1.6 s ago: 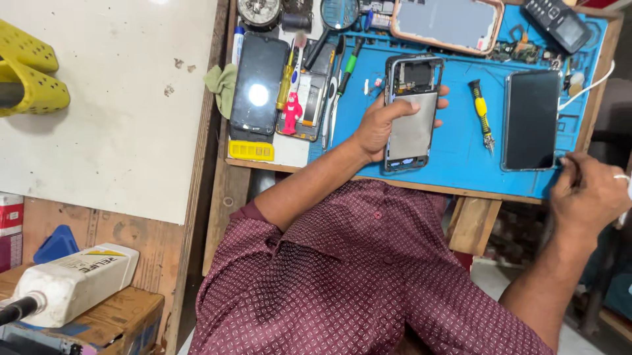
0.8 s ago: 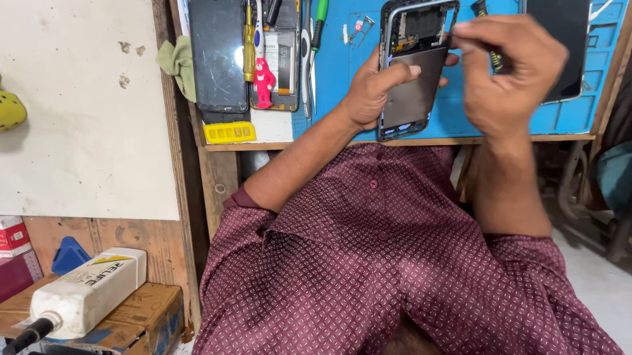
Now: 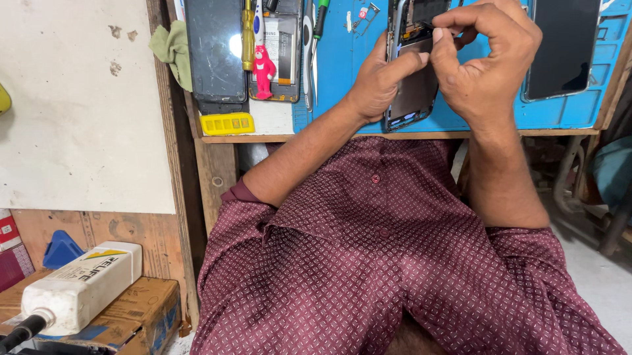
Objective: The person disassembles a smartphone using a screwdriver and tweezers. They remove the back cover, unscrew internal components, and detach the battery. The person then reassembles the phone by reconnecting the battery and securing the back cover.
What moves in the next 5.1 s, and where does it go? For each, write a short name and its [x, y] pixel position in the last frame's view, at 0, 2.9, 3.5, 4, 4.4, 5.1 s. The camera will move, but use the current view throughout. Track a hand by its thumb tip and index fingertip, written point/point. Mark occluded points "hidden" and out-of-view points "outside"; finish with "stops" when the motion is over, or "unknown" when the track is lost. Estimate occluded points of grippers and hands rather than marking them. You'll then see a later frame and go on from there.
opened smartphone body: [412, 61] hidden [297, 34] [373, 46] [378, 44] [402, 68]
phone back frame with grey sheet: [419, 65] [430, 16] stops
black motherboard cover: [417, 18] hidden hidden [374, 22] [389, 6] outside
white phone battery with yellow edges: hidden hidden [306, 46] [374, 70] [378, 63] [394, 87]

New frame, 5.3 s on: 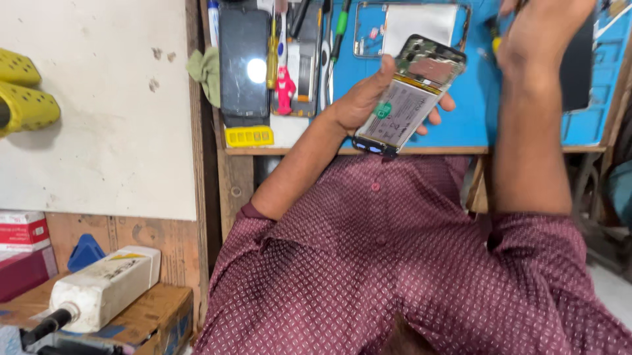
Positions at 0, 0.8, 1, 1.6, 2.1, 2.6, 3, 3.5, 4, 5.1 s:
opened smartphone body: [409, 96] [385, 61] [388, 58] [387, 63] [391, 69] [393, 69] [390, 68] [391, 70] [387, 54] [368, 52]
white phone battery with yellow edges: [400, 113] [384, 76] [388, 73] [386, 76] [389, 82] [391, 83] [389, 81] [390, 83] [389, 63] [374, 61]
left hand: [380, 53]/[445, 69] [324, 29]/[407, 29] [334, 22]/[410, 27] [349, 30]/[408, 30] [354, 33]/[415, 41] [359, 38]/[419, 42] [359, 37]/[414, 34] [366, 44]/[417, 36] [341, 32]/[386, 21] [329, 41]/[374, 31]

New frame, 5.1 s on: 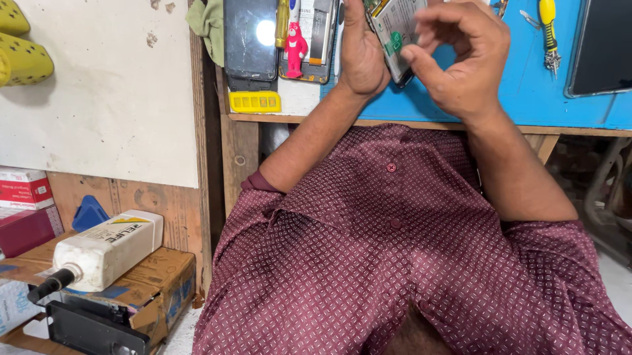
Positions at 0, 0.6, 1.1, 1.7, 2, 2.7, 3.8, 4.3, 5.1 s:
opened smartphone body: [393, 20] [401, 17] [405, 21] [403, 18] outside [352, 3] [383, 16] [396, 74] [369, 72]
white phone battery with yellow edges: [398, 32] [406, 24] [409, 27] [407, 26] outside [376, 14] [418, 40] [422, 102] [420, 75]
left hand: [349, 4]/outside [362, 3]/outside outside [366, 5]/[408, 1] outside [350, 21]/outside [382, 57]/outside [407, 101]/[400, 1] [360, 67]/[393, 39]
right hand: [400, 52]/[417, 20] [398, 52]/[412, 57] [396, 60]/[412, 65] [396, 59]/[406, 47] [393, 44]/[400, 28] [370, 58]/[378, 43] [379, 89]/[402, 79] [396, 114]/[393, 113] [426, 78]/[435, 51]

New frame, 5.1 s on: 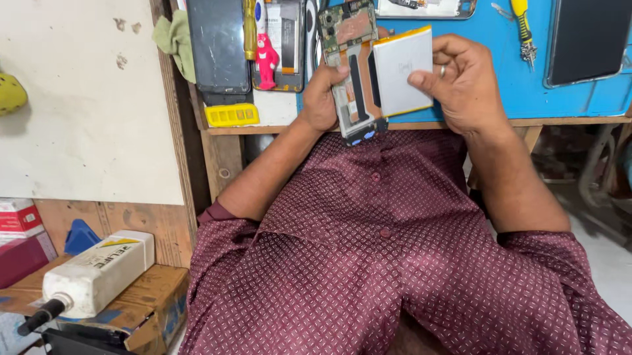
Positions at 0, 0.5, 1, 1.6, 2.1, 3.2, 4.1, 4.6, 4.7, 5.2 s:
opened smartphone body: [354, 72] [340, 72] [366, 59] [387, 36] [386, 33] [352, 5] [361, 16] [378, 17] [376, 15] [396, 0]
white phone battery with yellow edges: [404, 72] [436, 62] [431, 5] outside stops
left hand: [344, 69]/[375, 37] [322, 65]/[372, 30] [323, 25]/[389, 15] [354, 11]/outside outside outside outside outside outside [408, 10]/outside
right hand: [411, 73]/[417, 45] [451, 53]/[447, 35] outside [371, 54]/[386, 54] [385, 39]/[401, 51] [359, 71]/[365, 63] [391, 52]/[401, 41] [408, 50]/[419, 36] [409, 49]/[422, 37] [421, 36]/[432, 32]

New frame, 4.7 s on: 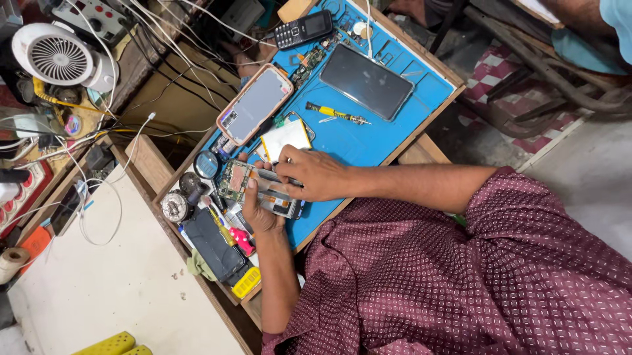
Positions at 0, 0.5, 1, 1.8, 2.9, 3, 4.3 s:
opened smartphone body: [261, 189] [260, 180] [256, 187] [262, 192] [243, 189] [241, 194] [248, 193]
left hand: [252, 181]/[243, 156] [263, 183]/[254, 149] [247, 180]/[258, 163] [231, 202]/[263, 177] [216, 199]/[238, 165] [225, 193]/[241, 168] [243, 185]/[241, 166]
right hand: [287, 191]/[288, 181] [285, 183]/[289, 177] [279, 191]/[278, 187] [256, 217]/[246, 194] [262, 201]/[251, 193] [263, 196]/[252, 189] [262, 198]/[250, 181]

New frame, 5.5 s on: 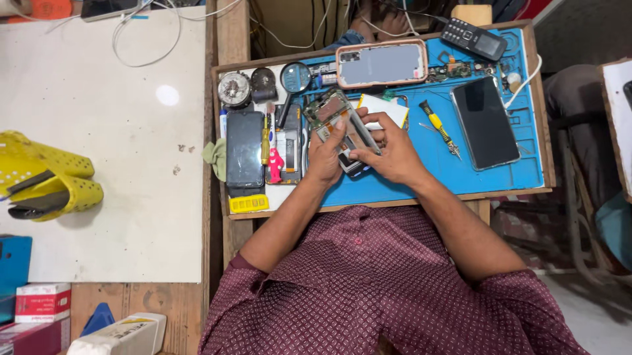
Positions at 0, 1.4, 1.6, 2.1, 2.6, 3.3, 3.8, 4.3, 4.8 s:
opened smartphone body: [342, 132] [346, 123] [348, 130] [333, 135] [347, 125] [347, 127] [343, 122] [349, 119] [338, 127]
left hand: [341, 121]/[351, 106] [315, 116]/[351, 93] [327, 117]/[352, 100] [339, 127]/[348, 118] [351, 115]/[348, 98] [355, 137]/[347, 113] [349, 122]/[341, 96] [346, 112]/[343, 92] [343, 125]/[344, 100]
right hand: [353, 156]/[362, 124] [352, 145]/[351, 127] [361, 137]/[360, 129] [350, 137]/[350, 127] [362, 123]/[366, 120] [362, 126]/[368, 119] [354, 150]/[374, 102] [355, 149]/[362, 111] [349, 126]/[355, 102]

